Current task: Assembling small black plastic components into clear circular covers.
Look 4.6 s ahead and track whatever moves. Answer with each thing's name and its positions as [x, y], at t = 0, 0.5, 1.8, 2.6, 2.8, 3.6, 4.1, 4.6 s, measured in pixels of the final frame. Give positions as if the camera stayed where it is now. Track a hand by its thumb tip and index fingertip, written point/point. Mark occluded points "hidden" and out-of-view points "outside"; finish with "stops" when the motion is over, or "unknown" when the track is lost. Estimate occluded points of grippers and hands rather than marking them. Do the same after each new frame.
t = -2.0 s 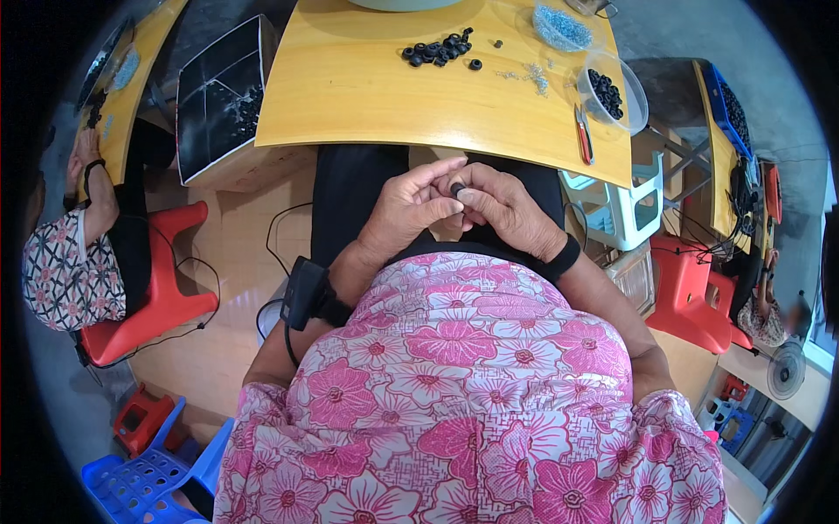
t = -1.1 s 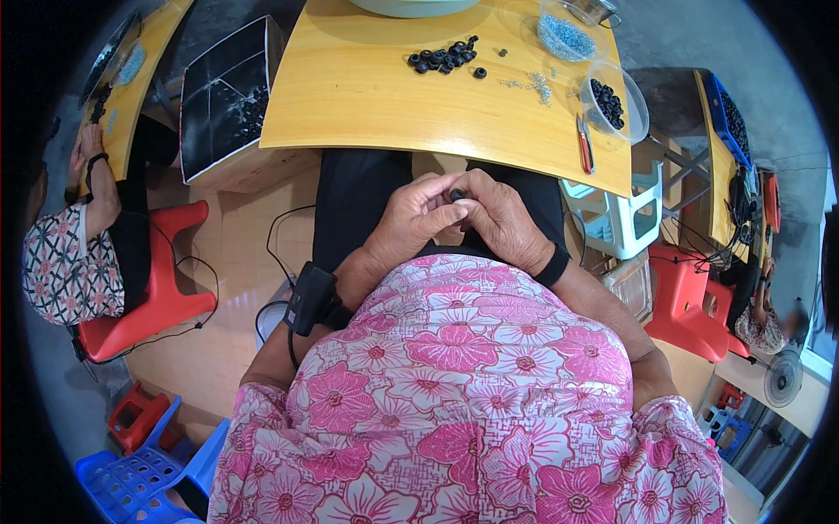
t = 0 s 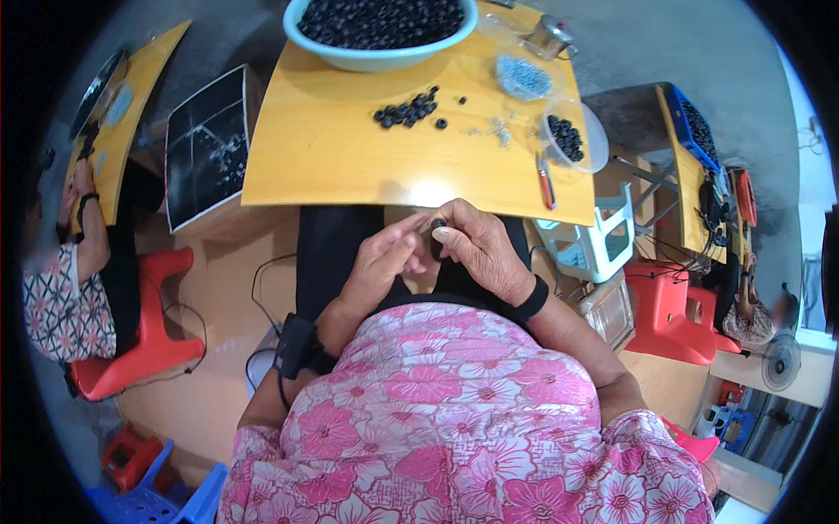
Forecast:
small black plastic insert: hidden hidden [425, 161] [424, 225] [432, 224] [437, 245] [428, 245] [429, 216]
left hand: [413, 239]/[426, 217] [422, 246]/[430, 222] [411, 197]/[421, 188] [413, 219]/[425, 227] [421, 218]/[433, 224] [431, 241]/[441, 242] [416, 242]/[423, 241] [421, 242]/[422, 241]
right hand: [442, 232]/[441, 231] [581, 141]/[593, 138] [433, 167]/[429, 163] [431, 241]/[416, 219] [433, 242]/[425, 220] [436, 260]/[428, 246] [432, 261]/[423, 250] [432, 258]/[416, 238]

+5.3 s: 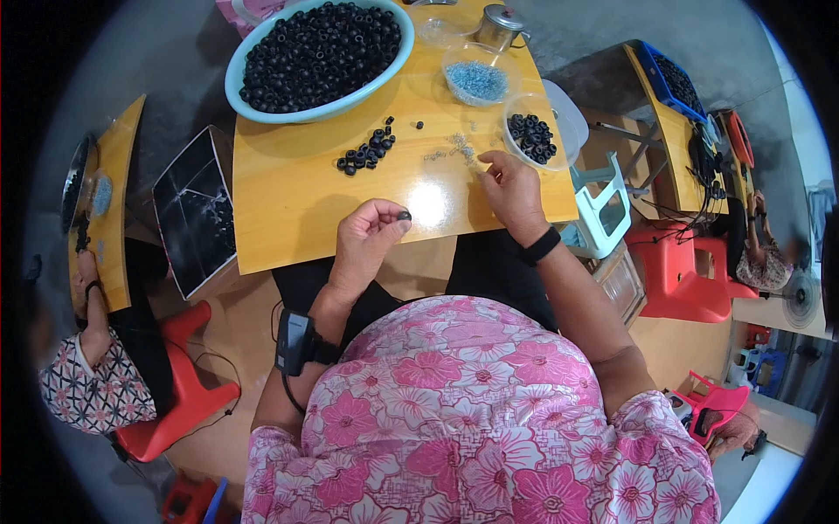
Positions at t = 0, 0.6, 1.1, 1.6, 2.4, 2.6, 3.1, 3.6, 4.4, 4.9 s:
small black plastic insert: [404, 216] [402, 214] [404, 213] [404, 213] [404, 213] [403, 213] [430, 215] [429, 215] [410, 192] [418, 194]
tiny metal spring: hidden hidden hidden [466, 160] [462, 160] [456, 159] [433, 173] [427, 173] [421, 183] hidden
right hand: [479, 177]/[480, 165] [481, 169]/[482, 166] [478, 169]/[478, 167] [477, 165]/[475, 170] [475, 165]/[472, 158] [467, 168]/[462, 162] [447, 184]/[442, 170] [442, 182]/[436, 171] [434, 186]/[426, 167] [432, 187]/[420, 172]

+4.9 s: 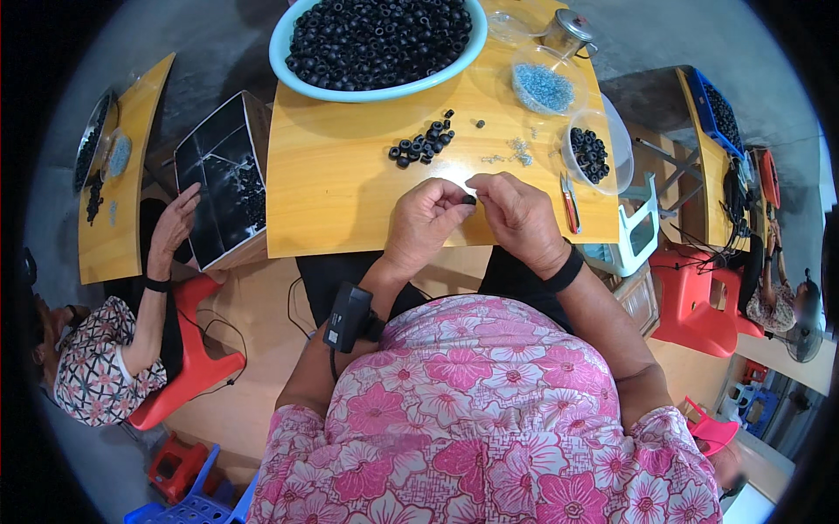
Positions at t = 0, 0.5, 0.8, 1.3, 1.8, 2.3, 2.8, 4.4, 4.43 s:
small black plastic insert: [468, 200] [467, 197] [462, 201] [453, 207] [426, 202] [428, 209] [424, 207] [449, 224] [449, 222]
black plastic ring: hidden hidden hidden hidden hidden [427, 162] [433, 195] [457, 214] [457, 212]
left hand: [470, 208]/[464, 201] [469, 207]/[462, 202] [469, 213]/[463, 205] [453, 216]/[453, 210] [426, 212]/[424, 204] [428, 218]/[426, 210] [428, 217]/[423, 206] [448, 234]/[447, 223] [448, 233]/[448, 222]
right hand: [487, 199]/[478, 183] [486, 197]/[474, 183] [484, 212]/[463, 200] [471, 218]/[462, 206] [454, 185]/[446, 173] [436, 167]/[433, 161] [434, 206]/[441, 197] [463, 213]/[450, 205] [463, 211]/[450, 204]

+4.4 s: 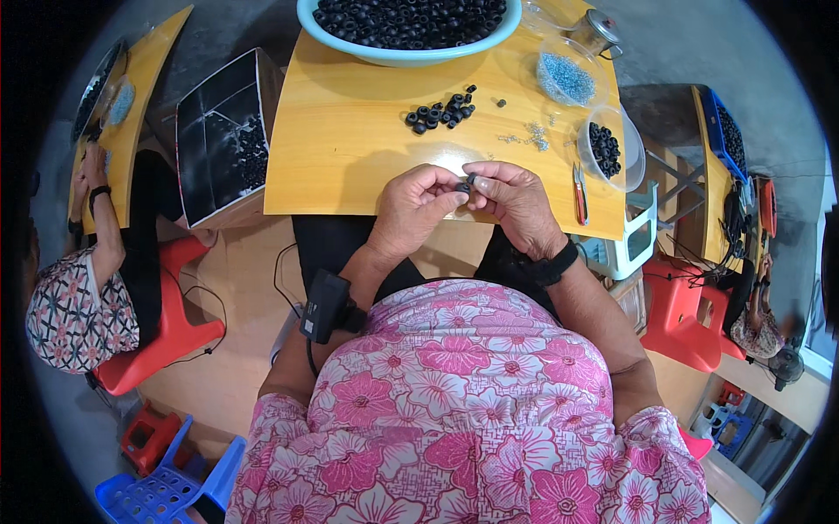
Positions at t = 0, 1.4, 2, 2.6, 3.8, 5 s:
right hand: [478, 178]/[464, 171] [475, 181]/[465, 175] [472, 186]/[462, 179] [474, 183]/[461, 182] [472, 178]/[462, 181] [471, 185]/[456, 194]

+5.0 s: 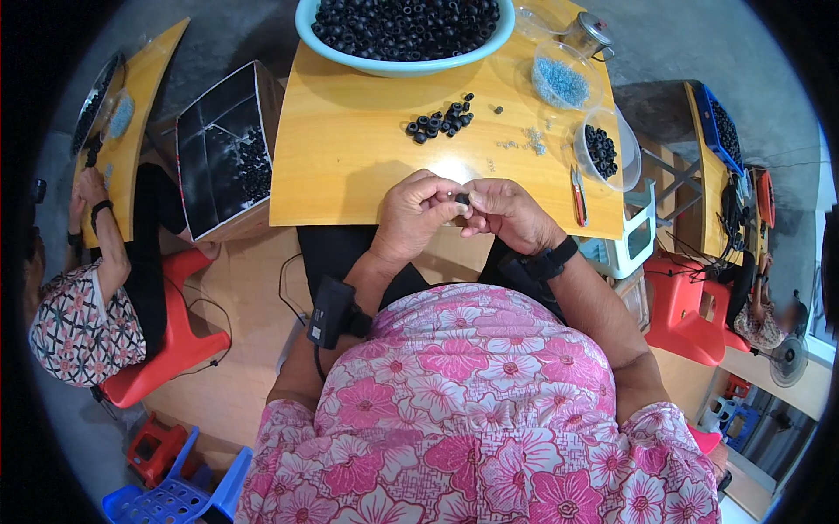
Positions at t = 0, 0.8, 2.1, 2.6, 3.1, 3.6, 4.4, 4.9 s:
right hand: [474, 195]/[459, 204] [464, 209]/[460, 193] [487, 188]/[469, 201] [483, 191]/[467, 206] [479, 197]/[466, 209] [479, 202]/[459, 210] [466, 210]/[457, 211] [464, 212]/[460, 198]

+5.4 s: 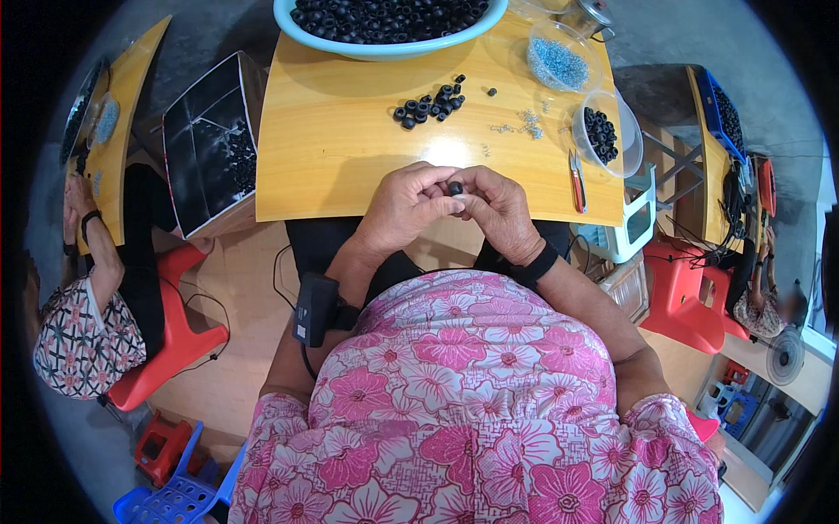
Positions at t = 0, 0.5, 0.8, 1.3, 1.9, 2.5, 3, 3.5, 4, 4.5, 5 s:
left hand: [460, 205]/[464, 173] [462, 201]/[464, 174] [464, 203]/[467, 177] [460, 195]/[466, 171] [455, 195]/[457, 184] [454, 190]/[456, 184] [453, 189]/[444, 172] stops
right hand: [458, 200]/[452, 184] [461, 194]/[453, 182] [461, 194]/[454, 184] [470, 179]/[456, 185] [470, 177]/[458, 194] [468, 175]/[459, 176] [466, 176]/[454, 179] [465, 178]/[455, 179] [465, 182]/[454, 182] [465, 183]/[454, 183] [470, 175]/[453, 178]

